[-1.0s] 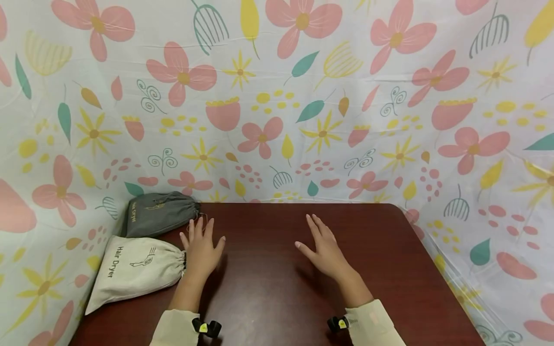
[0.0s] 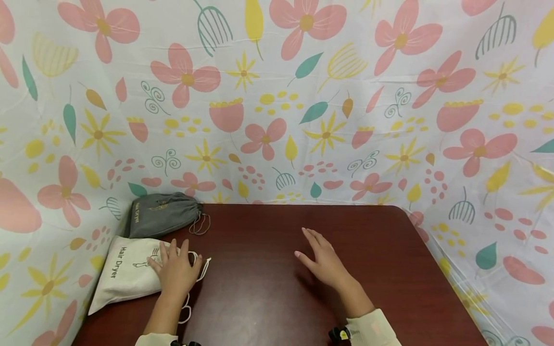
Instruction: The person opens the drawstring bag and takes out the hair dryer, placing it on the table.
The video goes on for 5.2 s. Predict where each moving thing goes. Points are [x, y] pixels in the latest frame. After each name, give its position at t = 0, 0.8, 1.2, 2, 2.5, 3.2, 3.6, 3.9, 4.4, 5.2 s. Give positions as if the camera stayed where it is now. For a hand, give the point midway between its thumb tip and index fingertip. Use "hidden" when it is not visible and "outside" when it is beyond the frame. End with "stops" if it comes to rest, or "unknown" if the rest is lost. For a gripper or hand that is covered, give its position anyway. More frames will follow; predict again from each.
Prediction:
cream drawstring hair dryer bag: [138, 268] [139, 269] [144, 269] [158, 272] [169, 271] [182, 267] [189, 265] [195, 263] [204, 259] [217, 254]
left hand: [202, 248] [202, 258] [206, 260] [220, 267] [230, 273] [239, 275] [246, 277] [251, 279] [256, 279] [263, 276]
right hand: [308, 242] [306, 244] [303, 247] [298, 251] [297, 255] [292, 261] [290, 264] [288, 266] [285, 271] [280, 274]

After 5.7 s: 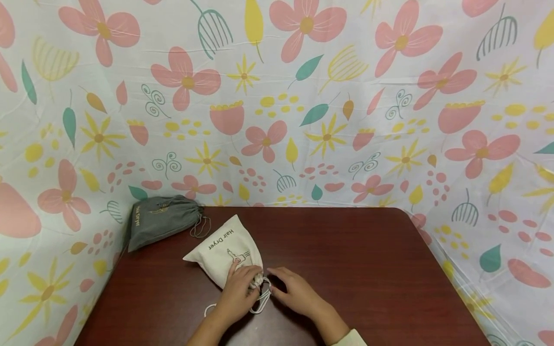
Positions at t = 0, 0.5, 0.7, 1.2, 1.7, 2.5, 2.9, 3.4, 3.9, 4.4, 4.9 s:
cream drawstring hair dryer bag: [230, 255] [239, 252] [242, 249] [243, 249] [242, 250] [258, 244] [266, 242] [271, 236] [271, 233] [270, 229] [270, 229]
left hand: [269, 279] [273, 272] [276, 274] [272, 279] [266, 285] [271, 278] [274, 272] [272, 267] [274, 264] stops
right hand: [278, 278] [278, 279] [280, 280] [281, 281] [279, 281] [284, 280] [286, 279] [289, 271] [288, 266] [287, 261] [286, 260]

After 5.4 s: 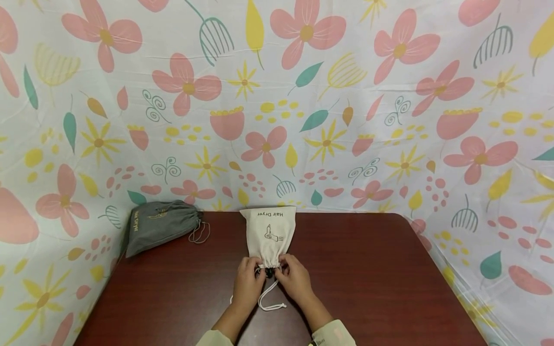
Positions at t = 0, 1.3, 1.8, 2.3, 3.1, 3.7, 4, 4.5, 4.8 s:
left hand: [271, 266] [269, 266] [267, 265] [265, 263] [265, 265] [263, 264] [261, 263] [259, 261] [257, 260]
right hand: [286, 266] [290, 265] [292, 264] [294, 261] [293, 262] [294, 260] [295, 259] [299, 257] [301, 256]

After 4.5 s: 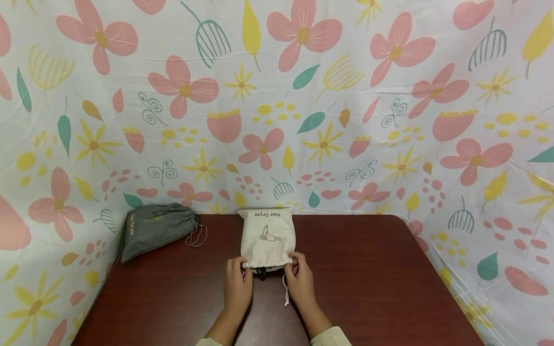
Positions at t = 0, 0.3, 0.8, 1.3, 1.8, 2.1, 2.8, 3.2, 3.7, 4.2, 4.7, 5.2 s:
right hand: [296, 259] [299, 259] [300, 258] [303, 258] [305, 259] [307, 259] [307, 261] [306, 261] [301, 259] [279, 278] [277, 278] [281, 274]

